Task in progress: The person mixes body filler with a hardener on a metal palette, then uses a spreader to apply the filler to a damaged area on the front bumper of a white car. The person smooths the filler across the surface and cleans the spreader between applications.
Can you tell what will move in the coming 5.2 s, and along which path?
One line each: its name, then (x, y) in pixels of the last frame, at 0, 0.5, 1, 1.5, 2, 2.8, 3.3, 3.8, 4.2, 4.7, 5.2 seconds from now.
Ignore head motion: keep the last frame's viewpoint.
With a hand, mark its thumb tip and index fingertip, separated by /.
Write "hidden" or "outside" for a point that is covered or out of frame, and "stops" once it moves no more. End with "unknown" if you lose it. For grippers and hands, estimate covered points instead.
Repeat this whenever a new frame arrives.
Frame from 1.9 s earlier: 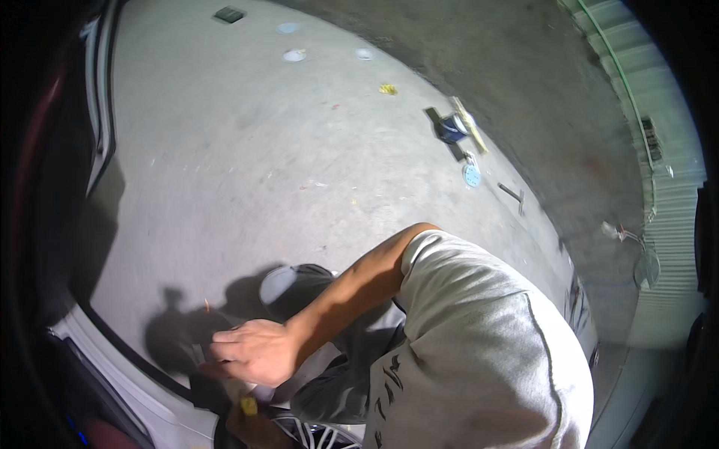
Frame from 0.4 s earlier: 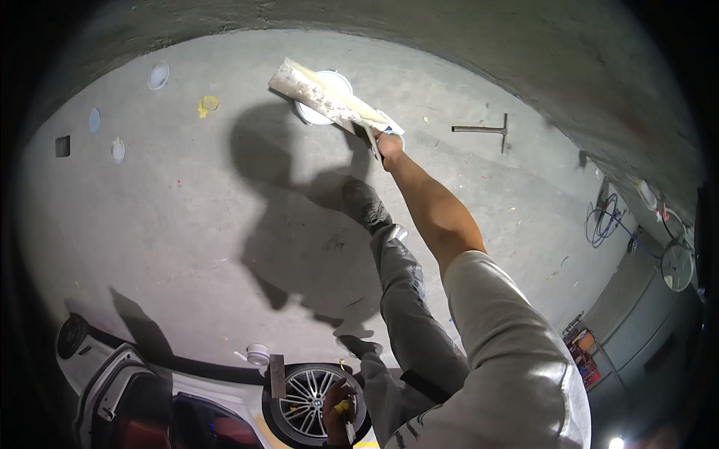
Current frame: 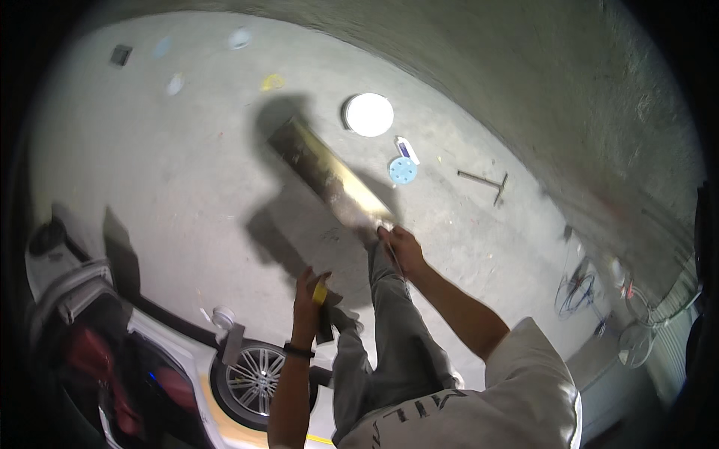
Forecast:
long steel filler blade: (331, 180) (227, 428) outside outside outside (282, 396) (273, 388) (256, 372) (254, 357) stops
triangular putty scraper: (392, 254) (279, 353) outside outside (129, 425) (192, 416) hidden hidden hidden outside outside
rectangular metal palette: (322, 323) outside outside outside outside (291, 402) (296, 375) (280, 364) (277, 374) (273, 387) (248, 405)
white rear car door: (51, 249) (51, 249) (51, 249) (51, 249) (51, 249) (51, 249) (74, 296) (72, 256) (91, 319) (137, 402) (181, 421)
left hand: (324, 295)/(312, 272) (258, 430)/(226, 416) outside outside outside (292, 379)/(295, 378) (286, 378)/(289, 374) (273, 370)/(272, 366) (264, 355)/(265, 352) (264, 386)/(258, 381) outside
right hand: (381, 227)/(382, 237) (263, 362)/(263, 325) outside outside (132, 435)/(113, 413) (176, 416)/(181, 409) unknown

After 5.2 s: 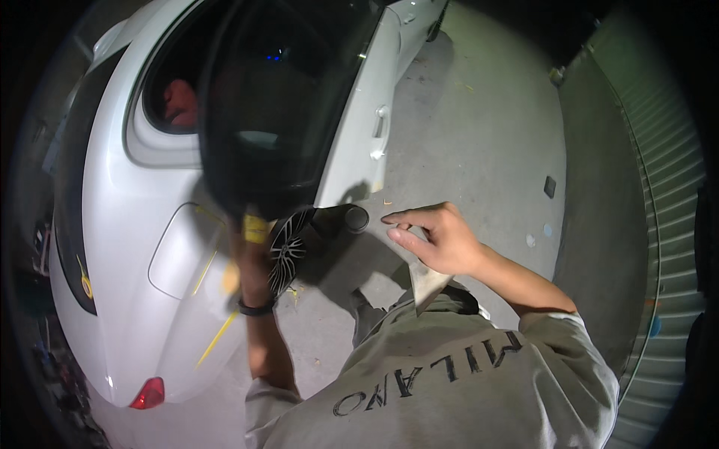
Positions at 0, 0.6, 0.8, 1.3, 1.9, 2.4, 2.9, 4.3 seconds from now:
triangular putty scraper: (427, 281) (448, 258) (472, 234) (485, 161) (432, 131) hidden hidden (405, 156)
rectangular metal palette: (381, 267) (419, 224) (460, 204) (470, 158) (429, 143) (413, 170) (402, 171) (409, 167)
left hand: (255, 219)/(235, 197) (395, 211)/(403, 220) (415, 208)/(419, 212) (405, 226)/(415, 233) (385, 113)/(364, 109) (359, 99)/(343, 98) (351, 98)/(339, 100) (351, 120)/(337, 123)
right hand: (393, 235)/(391, 225) (435, 224)/(427, 223) (464, 201)/(463, 218) (468, 147)/(469, 159) (422, 142)/(429, 140) (403, 174)/(407, 172) stops

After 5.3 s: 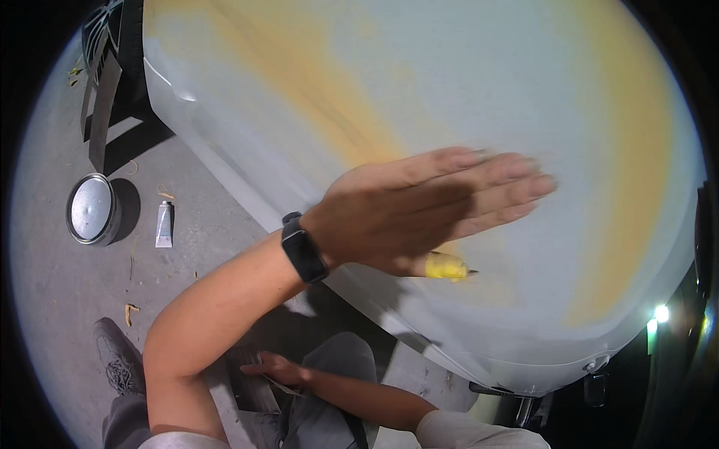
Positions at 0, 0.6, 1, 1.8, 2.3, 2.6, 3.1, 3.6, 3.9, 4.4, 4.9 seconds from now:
triangular putty scraper: (286, 386) (277, 384) (285, 385) (668, 364) hidden hidden hidden hidden hidden hidden hidden
rectangular metal palette: (252, 382) (248, 383) (250, 376) (498, 420) hidden hidden hidden hidden hidden hidden hidden
left hand: (480, 258)/(526, 194) (453, 260)/(490, 213) (436, 238)/(475, 167) (260, 137)/(224, 135) (489, 241)/(419, 239) (322, 292)/(300, 291) (360, 252)/(299, 255) (278, 46)/(211, 149) outside/(181, 114) (383, 330)/(347, 329) (403, 355)/(361, 348)
right hand: (240, 363)/(243, 379) (235, 368)/(233, 367) (243, 368)/(244, 374) (516, 403)/(472, 383) unknown

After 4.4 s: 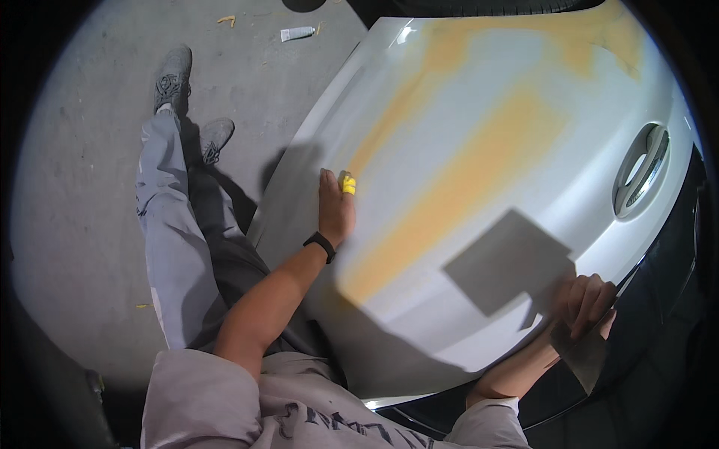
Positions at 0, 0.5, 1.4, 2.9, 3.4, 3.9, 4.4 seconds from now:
left hand: (345, 186)/(328, 173) (342, 199)/(324, 184) (383, 208)/(353, 185) (440, 53)/(406, 43) (543, 91)/(512, 41) (464, 126)/(446, 84) (447, 102)/(440, 62)
right hand: (617, 318)/(593, 323) (617, 307)/(597, 314) (620, 307)/(596, 311) (600, 334)/(577, 333) (591, 342)/(573, 336) (589, 343)/(570, 336) (592, 338)/(570, 333)

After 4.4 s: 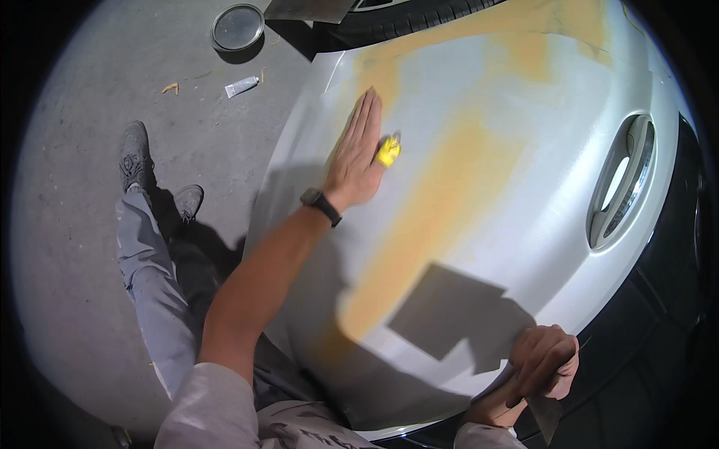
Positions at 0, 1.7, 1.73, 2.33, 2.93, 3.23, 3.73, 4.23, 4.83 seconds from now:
triangular putty scraper: (546, 415) (523, 422) (524, 422) (521, 418) (549, 398) (541, 396) (559, 387) (562, 356) (555, 362)
rectangular metal palette: (543, 378) (522, 373) (523, 373) (527, 374) (555, 356) (547, 352) (552, 325) (549, 290) (542, 307)
left hand: (386, 143)/(373, 98) (308, 292)/(295, 258) (308, 291)/(295, 257) (353, 188)/(350, 138) (309, 298)/(304, 261) (321, 336)/(316, 300) (499, 162)/(507, 96) (340, 360)/(339, 329) (398, 318)/(379, 280)
right hand: (551, 393)/(526, 387) (546, 383)/(522, 366) (544, 384)/(520, 368) (559, 357)/(530, 371) (591, 331)/(567, 328) (584, 337)/(555, 329) (600, 306)/(569, 285) (582, 278)/(562, 249) (581, 290)/(553, 273)

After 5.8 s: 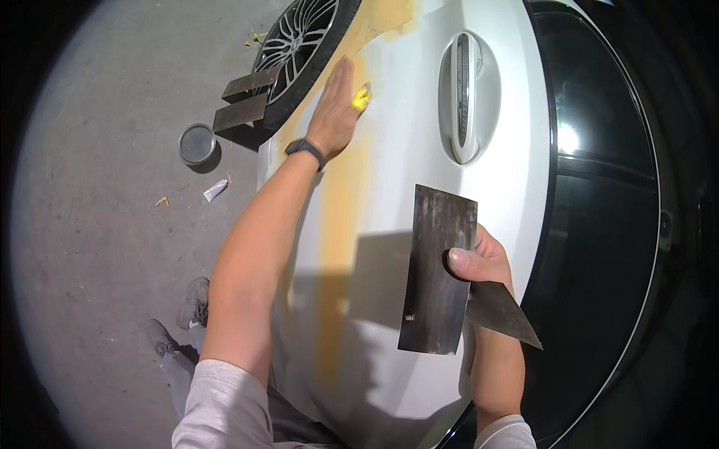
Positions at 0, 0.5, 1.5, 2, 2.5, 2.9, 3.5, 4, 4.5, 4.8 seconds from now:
triangular putty scraper: (500, 312) (494, 317) (432, 312) (166, 291) hidden hidden hidden hidden hidden hidden
rectangular metal palette: (438, 269) (430, 278) (373, 282) (72, 184) hidden hidden hidden hidden hidden hidden
left hand: (360, 98)/(346, 64) (393, 87)/(383, 47) (275, 313)/(288, 292) (53, 184)/(70, 170) unknown
right hand: (442, 254)/(424, 231) (434, 262)/(410, 231) (366, 272)/(344, 262) (175, 147)/(119, 209) unknown

